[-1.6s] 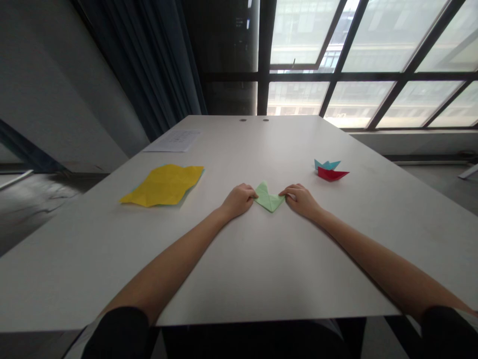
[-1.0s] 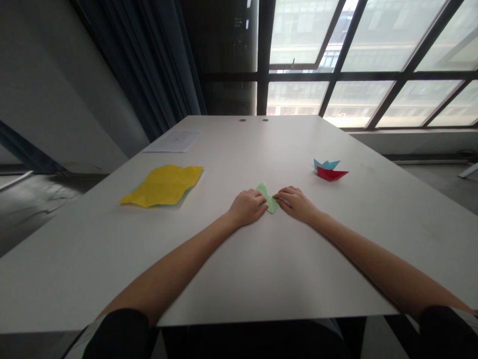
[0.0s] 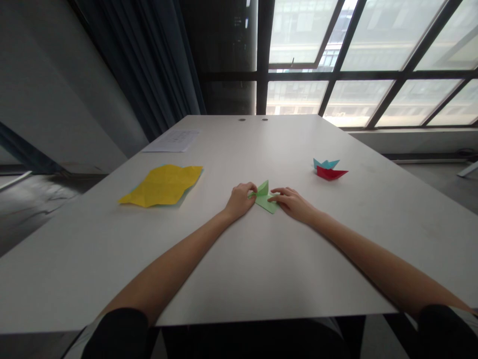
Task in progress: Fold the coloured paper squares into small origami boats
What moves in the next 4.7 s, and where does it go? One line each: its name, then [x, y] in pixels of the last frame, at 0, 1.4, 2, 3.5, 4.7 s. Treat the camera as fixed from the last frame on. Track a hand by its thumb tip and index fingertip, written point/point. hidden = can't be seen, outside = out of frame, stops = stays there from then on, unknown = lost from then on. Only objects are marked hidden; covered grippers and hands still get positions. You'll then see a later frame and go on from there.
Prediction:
light green folded paper: [264, 197] [268, 202] [269, 203] [264, 190] [275, 198]
left hand: [254, 196]/[258, 194] [264, 205]/[260, 204] [271, 211]/[264, 202] [272, 199]/[269, 193] [276, 203]/[271, 195]
right hand: [279, 202]/[269, 201] [279, 212]/[274, 221] [279, 199]/[275, 193] [274, 206]/[271, 196] [275, 201]/[271, 192]

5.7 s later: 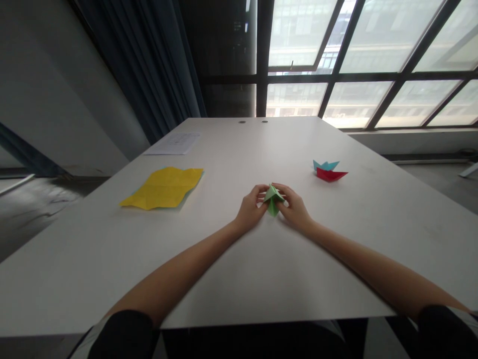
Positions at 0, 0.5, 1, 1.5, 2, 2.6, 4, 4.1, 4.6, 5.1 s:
light green folded paper: [273, 198] [278, 201] [277, 199] [270, 198] [275, 202] [275, 204] [273, 186] [273, 186] [279, 196] [273, 205]
left hand: [271, 201]/[270, 190] [270, 207]/[274, 193] [262, 201]/[273, 191] [258, 198]/[268, 190] [265, 201]/[275, 193] [272, 208]/[276, 192] [269, 196]/[265, 194] [269, 196]/[266, 194] [274, 202]/[271, 200] [269, 192]/[266, 197]
right hand: [277, 202]/[271, 187] [277, 202]/[275, 184] [277, 197]/[278, 185] [283, 194]/[277, 182] [280, 191]/[280, 186] [281, 190]/[282, 185] [277, 192]/[275, 196] [279, 190]/[275, 195] [283, 187]/[281, 185] [276, 194]/[273, 192]

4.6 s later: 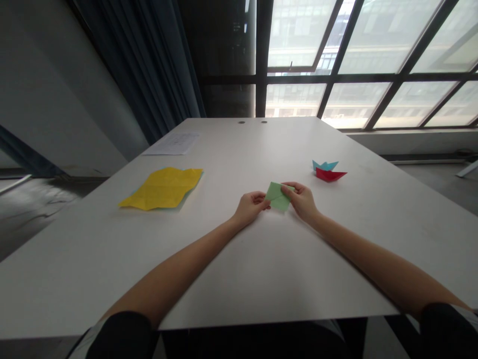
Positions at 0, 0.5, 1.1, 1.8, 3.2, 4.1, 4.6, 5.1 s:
light green folded paper: [279, 196] [272, 205] [271, 199] [270, 206] stops
left hand: [273, 202]/[270, 200] [269, 192]/[265, 197] [261, 196]/[260, 193] [266, 214]/[268, 206] [263, 201]/[267, 192] [266, 203]/[269, 204] [270, 202]/[268, 203] [262, 202]/[265, 201]
right hand: [283, 187]/[281, 185] [276, 194]/[272, 192] [278, 197]/[276, 189] [278, 216]/[271, 202] [279, 200]/[273, 195] [275, 202]/[272, 198] [275, 203]/[272, 198] [283, 202]/[276, 198]

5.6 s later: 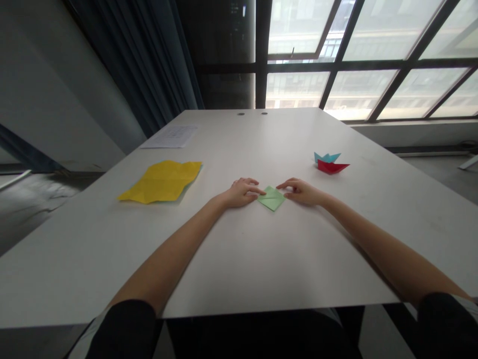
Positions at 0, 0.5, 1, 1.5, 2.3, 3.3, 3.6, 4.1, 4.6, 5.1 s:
left hand: [257, 197]/[265, 194] [261, 194]/[262, 194] [261, 188]/[261, 187] [262, 195]/[263, 196] [259, 197]/[266, 197] [261, 200]/[268, 200] [261, 203]/[271, 205] [274, 202]/[272, 201] [278, 201]/[273, 200] [278, 204]/[272, 203]
right hand: [285, 195]/[277, 189] [280, 201]/[273, 192] [283, 187]/[279, 187] [280, 194]/[277, 193] [284, 196]/[279, 194] [280, 202]/[277, 200] [281, 203]/[277, 202] [280, 199]/[278, 199] stops

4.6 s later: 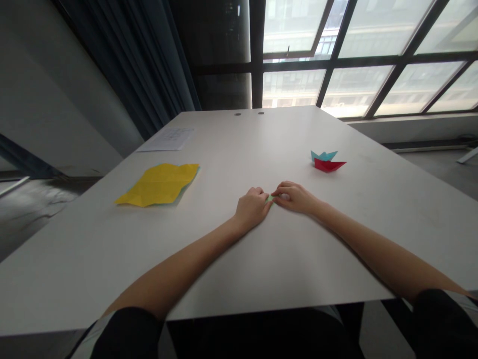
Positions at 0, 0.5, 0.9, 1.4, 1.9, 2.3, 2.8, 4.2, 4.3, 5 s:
light green folded paper: [270, 199] [271, 201] [271, 201] [269, 200] [267, 200] [267, 186] [262, 187] [267, 190] [268, 191] [272, 193]
left hand: [273, 202]/[269, 200] [273, 204]/[268, 203] [272, 204]/[268, 202] [271, 204]/[268, 200] [269, 204]/[262, 196] [263, 193]/[257, 184] [267, 190]/[261, 189] [259, 191]/[267, 187] [260, 192]/[268, 189] [270, 199]/[263, 187]
right hand: [276, 200]/[272, 198] [276, 196]/[275, 199] [275, 196]/[277, 197] [276, 197]/[277, 198] [277, 198]/[274, 194] [277, 192]/[279, 191] [270, 200]/[269, 193] [274, 189]/[273, 185] [273, 190]/[274, 184] [274, 186]/[274, 185]

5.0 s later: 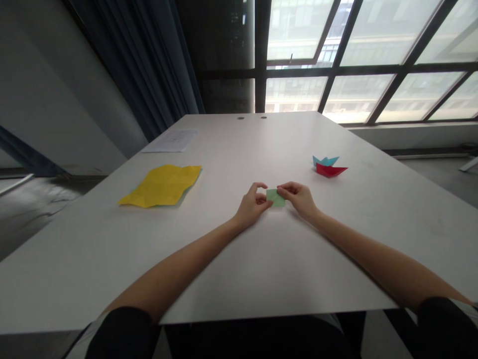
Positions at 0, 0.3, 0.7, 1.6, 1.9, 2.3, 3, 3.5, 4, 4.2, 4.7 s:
left hand: [273, 203]/[267, 191] [274, 200]/[270, 189] [272, 198]/[268, 185] [271, 193]/[272, 193] [271, 194]/[271, 190] [269, 195]/[272, 191] [271, 197]/[272, 194] [268, 195]/[269, 195] [261, 191]/[262, 190] [262, 193]/[263, 192] [264, 194]/[265, 194]

